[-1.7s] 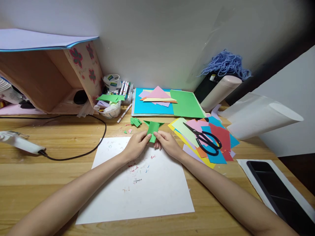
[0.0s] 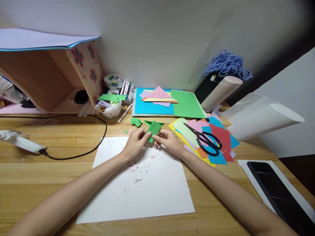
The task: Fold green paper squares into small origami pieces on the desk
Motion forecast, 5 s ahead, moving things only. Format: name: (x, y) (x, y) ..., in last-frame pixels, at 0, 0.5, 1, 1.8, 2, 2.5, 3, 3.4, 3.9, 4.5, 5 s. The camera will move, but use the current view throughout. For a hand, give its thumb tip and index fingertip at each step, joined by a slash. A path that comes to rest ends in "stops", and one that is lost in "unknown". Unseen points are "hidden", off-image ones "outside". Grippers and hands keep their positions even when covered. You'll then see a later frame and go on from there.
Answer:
left hand: (151, 133)/(148, 139) (154, 137)/(152, 141) (153, 136)/(149, 143) (147, 129)/(146, 134) (147, 129)/(146, 133) (148, 131)/(147, 133) (148, 131)/(147, 132) (148, 128)/(145, 126) (147, 129)/(145, 131) (148, 130)/(145, 133) (147, 129)/(145, 127)
right hand: (153, 137)/(155, 139) (154, 136)/(155, 137) (153, 138)/(156, 138) (156, 131)/(158, 133) (158, 129)/(161, 132) (156, 132)/(159, 135) (156, 131)/(160, 136) (157, 132)/(159, 134) (157, 131)/(160, 136) stops

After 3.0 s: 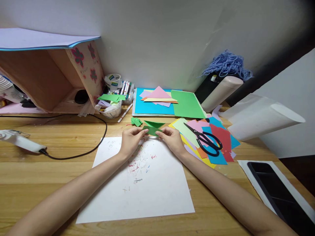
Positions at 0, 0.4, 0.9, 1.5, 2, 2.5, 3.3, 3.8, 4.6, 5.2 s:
green origami paper square: (152, 131) (152, 128) (152, 130) (152, 132) (151, 132) (152, 137) (154, 141) (154, 142) (154, 143) (156, 145)
left hand: (148, 131)/(147, 132) (148, 128)/(145, 126) (147, 129)/(145, 131) (148, 130)/(145, 133) (148, 129)/(145, 127) (150, 133)/(147, 123) (152, 136)/(147, 125) (152, 136)/(148, 126) (153, 136)/(151, 135) (153, 137)/(149, 141)
right hand: (156, 131)/(160, 136) (157, 132)/(159, 134) (157, 131)/(160, 136) (156, 133)/(160, 136) (155, 133)/(159, 137) (154, 136)/(156, 137) (154, 135)/(157, 138) (154, 135)/(157, 138) (153, 135)/(155, 138) (153, 137)/(154, 139)

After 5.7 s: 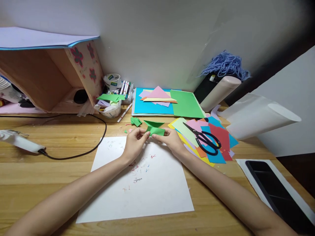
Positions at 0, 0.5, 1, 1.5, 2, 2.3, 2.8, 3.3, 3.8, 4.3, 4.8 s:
left hand: (150, 132)/(148, 135) (153, 135)/(150, 134) (151, 135)/(152, 130) (149, 133)/(149, 132) (151, 136)/(151, 136) (152, 137)/(153, 133) (154, 135)/(153, 134) (152, 135)/(151, 132) (149, 132)/(149, 130) (151, 136)/(148, 127) (150, 135)/(145, 128)
right hand: (152, 136)/(155, 135) (155, 132)/(156, 131) (152, 137)/(153, 137) (157, 130)/(160, 133) (155, 134)/(155, 133) (155, 133)/(156, 136) (158, 129)/(157, 134) (153, 135)/(155, 134) (156, 130)/(154, 130) (153, 136)/(157, 130) (155, 133)/(158, 128)

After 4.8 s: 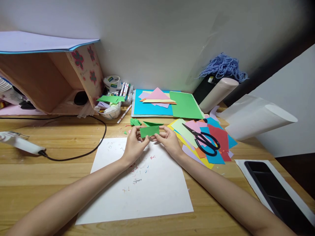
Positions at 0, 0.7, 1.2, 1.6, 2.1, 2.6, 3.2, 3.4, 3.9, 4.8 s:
left hand: (149, 136)/(145, 129) (147, 132)/(145, 128) (146, 129)/(147, 126) (148, 129)/(147, 123) (149, 130)/(150, 125) (147, 128)/(149, 124) (149, 133)/(145, 125) (150, 132)/(147, 126) (151, 133)/(151, 131) (154, 137)/(151, 134)
right hand: (154, 134)/(157, 129) (158, 130)/(159, 130) (160, 131)/(160, 134) (155, 136)/(160, 138) (154, 138)/(162, 139) (159, 131)/(158, 133) (159, 132)/(161, 133) (161, 136)/(157, 129) (156, 139)/(154, 137) (156, 134)/(161, 138)

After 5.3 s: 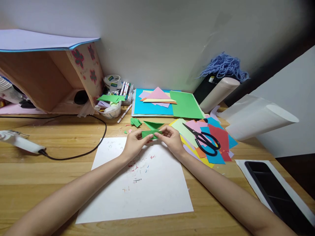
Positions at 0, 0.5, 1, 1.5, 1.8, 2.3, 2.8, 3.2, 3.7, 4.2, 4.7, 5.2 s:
right hand: (156, 134)/(160, 134) (155, 133)/(159, 134) (155, 133)/(159, 133) (156, 132)/(160, 133) (156, 133)/(159, 132) (157, 131)/(162, 130) (157, 132)/(160, 129) (157, 131)/(158, 130) (155, 133)/(156, 131) (150, 141)/(149, 141) (153, 135)/(151, 142) (158, 131)/(157, 141)

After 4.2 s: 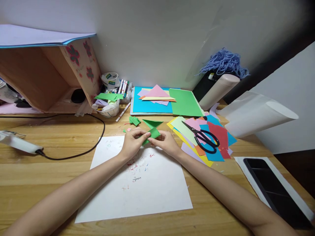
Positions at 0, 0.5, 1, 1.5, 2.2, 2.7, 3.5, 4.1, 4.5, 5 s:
left hand: (150, 133)/(150, 137) (149, 132)/(149, 136) (152, 135)/(149, 139) (151, 134)/(147, 140) (154, 138)/(151, 143) (149, 132)/(145, 142) (150, 132)/(150, 138) (149, 133)/(149, 142) (145, 128)/(145, 137) (150, 132)/(149, 134)
right hand: (149, 140)/(148, 139) (152, 133)/(150, 141) (157, 130)/(156, 139) (153, 132)/(156, 141) (154, 131)/(155, 135) (153, 134)/(153, 137) (152, 134)/(153, 133) (153, 134)/(155, 136) (157, 131)/(159, 134) (153, 133)/(154, 134)

